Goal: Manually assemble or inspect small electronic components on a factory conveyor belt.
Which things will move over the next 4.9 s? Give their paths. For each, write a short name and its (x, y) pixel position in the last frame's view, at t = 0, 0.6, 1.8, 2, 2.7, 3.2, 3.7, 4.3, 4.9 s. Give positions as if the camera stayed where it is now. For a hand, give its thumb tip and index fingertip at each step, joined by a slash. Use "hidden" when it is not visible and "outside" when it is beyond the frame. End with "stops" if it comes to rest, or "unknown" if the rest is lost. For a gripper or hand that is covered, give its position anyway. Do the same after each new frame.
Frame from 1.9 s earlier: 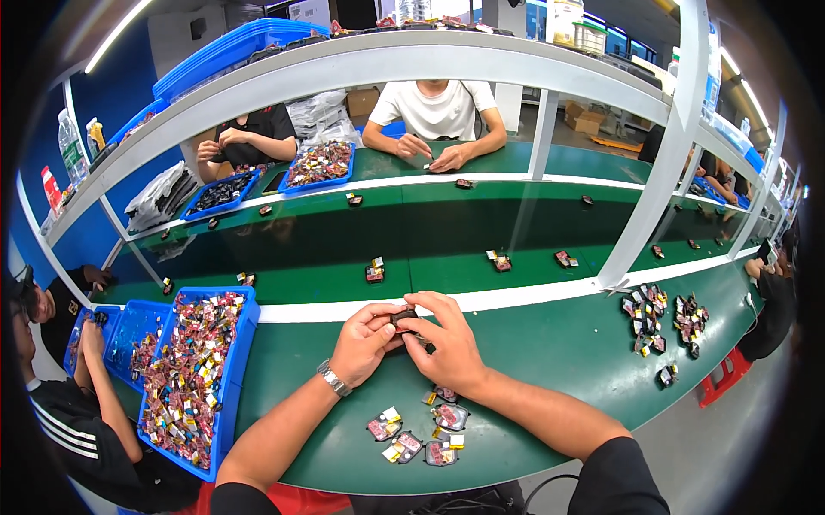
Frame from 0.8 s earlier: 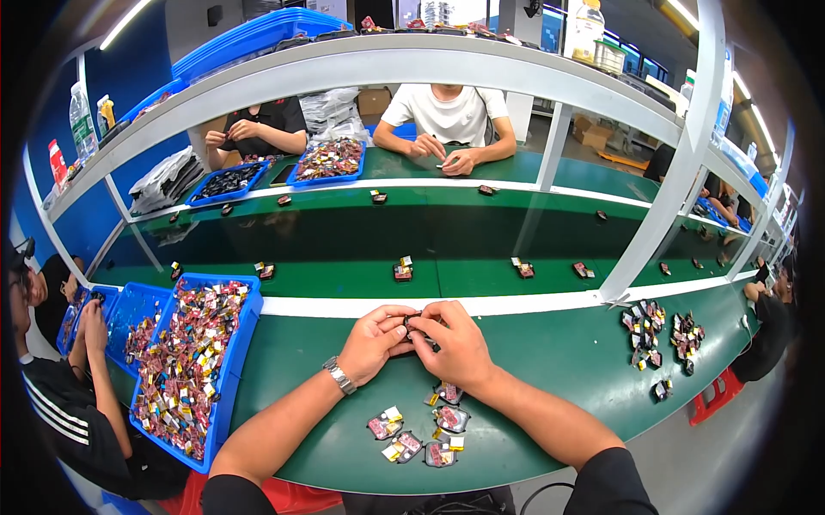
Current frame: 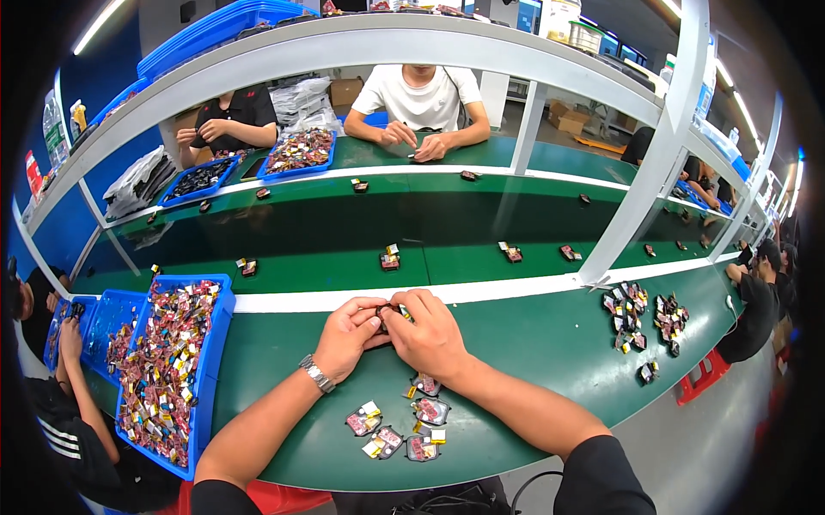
black casing with red circuit board: (392, 314) (424, 286) (555, 255) stops
black casing with red circuit board: (512, 254) (512, 254) (410, 302) (400, 317) (399, 322) (391, 322) (393, 325) (389, 336) (404, 325)
left hand: (378, 318)/(383, 304) (371, 310)/(374, 283) (385, 328)/(393, 315) (367, 304)/(376, 291) (391, 344)/(388, 332) (383, 340)/(387, 337) (385, 350)/(388, 340) (385, 356)/(388, 352) (356, 313)/(362, 311)
right hand: (393, 325)/(390, 312) (421, 286)/(421, 270) (420, 314)/(422, 275) (412, 328)/(403, 296) (415, 330)/(379, 329) (417, 328)/(377, 335) (417, 332)/(380, 336) (410, 347)/(377, 353) (417, 330)/(407, 298)

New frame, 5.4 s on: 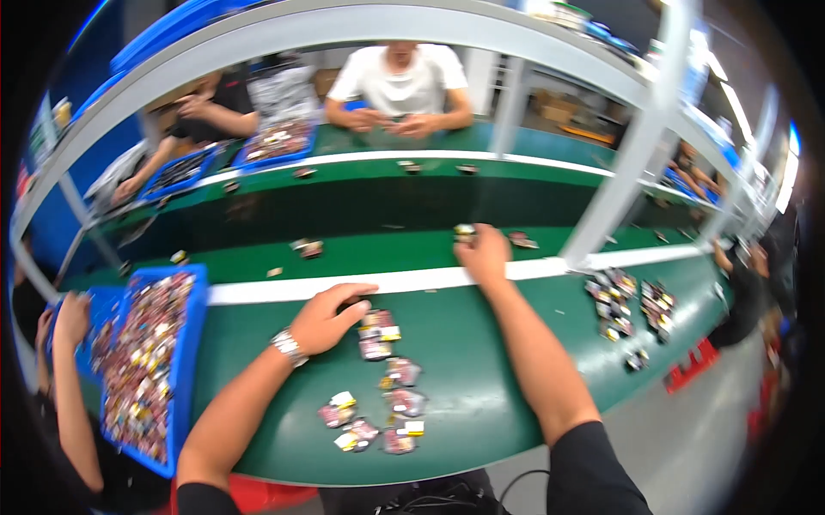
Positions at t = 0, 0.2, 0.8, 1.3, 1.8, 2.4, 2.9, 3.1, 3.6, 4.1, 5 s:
black casing with red circuit board: (465, 236) (460, 230) (325, 273) (293, 280) (295, 280) (300, 272) (309, 271) (312, 268) (322, 267) (322, 266) (326, 261)
left hand: (358, 309)/(367, 289) (372, 344)/(384, 334) (311, 258)/(335, 266) (327, 278)/(339, 261) (337, 284)/(340, 268) (338, 291)/(340, 271) (341, 294)/(341, 271) (339, 294)/(341, 272) (334, 292)/(339, 273) (334, 289)/(339, 271) (328, 287)/(331, 272)
right hand: (465, 242)/(474, 226) (443, 236)/(450, 225) (356, 293)/(348, 250) (350, 290)/(341, 274) (355, 288)/(344, 275) (354, 294)/(347, 285) (352, 297)/(350, 289) (351, 298)/(348, 289) (347, 297)/(342, 287) (347, 296)/(338, 285) (346, 294)/(337, 283)

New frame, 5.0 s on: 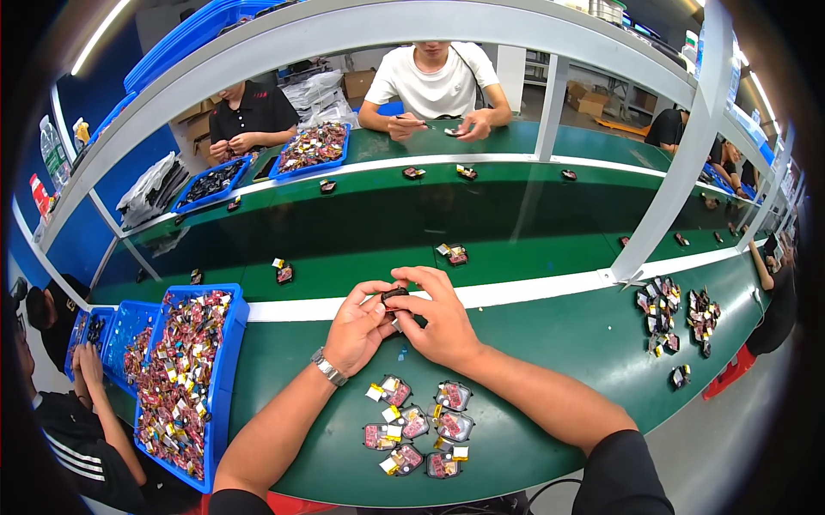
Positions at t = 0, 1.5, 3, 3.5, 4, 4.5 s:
black casing with red circuit board: (394, 300) (373, 309) hidden hidden (561, 249) (561, 249)
black casing with red circuit board: (455, 255) (455, 255) (455, 255) (509, 260) (395, 289) (375, 311)
left hand: (383, 305)/(387, 288) (391, 306)/(397, 291) (409, 328)/(409, 325) (454, 343)/(447, 341) (424, 299)/(417, 299) (393, 300)/(405, 285)
right hand: (403, 312)/(394, 301) (409, 313)/(400, 302) (509, 246)/(528, 230) (523, 251)/(533, 231) (463, 267)/(464, 236) (419, 307)/(410, 281)

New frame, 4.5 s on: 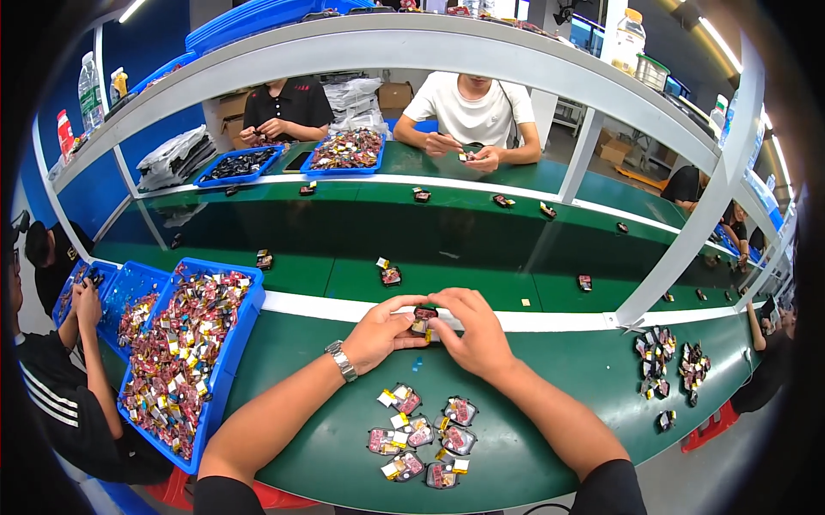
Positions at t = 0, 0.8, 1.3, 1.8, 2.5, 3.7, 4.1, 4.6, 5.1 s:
left hand: (413, 313)/(426, 301) (413, 319)/(421, 302) (417, 326)/(423, 305) (415, 325)/(422, 304) (414, 323)/(417, 315) (408, 318)/(414, 306) unknown
right hand: (438, 324)/(434, 297) (431, 333)/(426, 324) (429, 333)/(428, 327) (427, 333)/(423, 325) (425, 330)/(421, 324) (422, 336)/(416, 323) (427, 330)/(423, 318) stops

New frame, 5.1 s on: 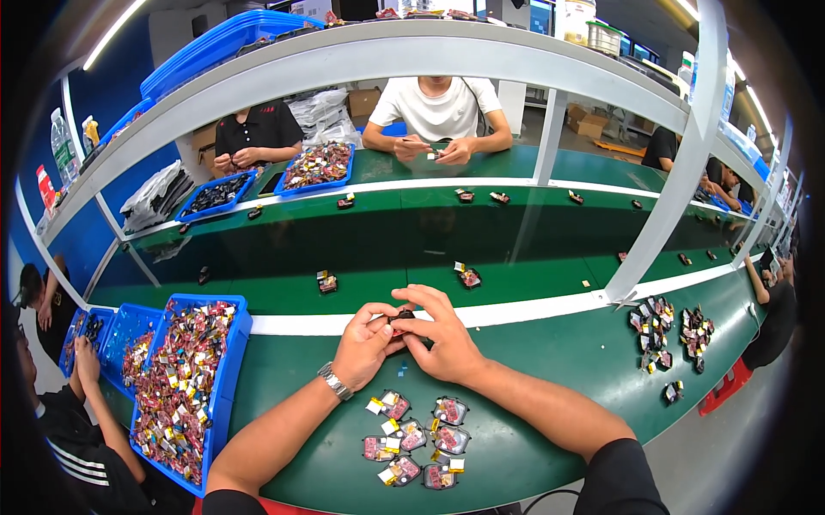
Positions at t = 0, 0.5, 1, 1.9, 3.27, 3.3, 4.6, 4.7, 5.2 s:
black casing with red circuit board: (402, 321) (400, 318) (393, 322) hidden (540, 269) stops
black casing with red circuit board: (469, 277) (469, 277) (469, 277) (503, 263) (387, 328) (389, 327) (396, 327) stops
left hand: (392, 326)/(395, 311) (391, 321)/(395, 307) (395, 322)/(397, 309) (384, 318)/(388, 293) (392, 320)/(400, 299) (392, 321)/(399, 298) (398, 333)/(403, 308) stops
right hand: (410, 334)/(400, 326) (410, 328)/(406, 318) (410, 329)/(405, 318) (500, 263)/(508, 253) (417, 337)/(409, 317) (417, 336)/(409, 317) (411, 328)/(411, 320) (410, 330)/(410, 322) (406, 334)/(405, 325)

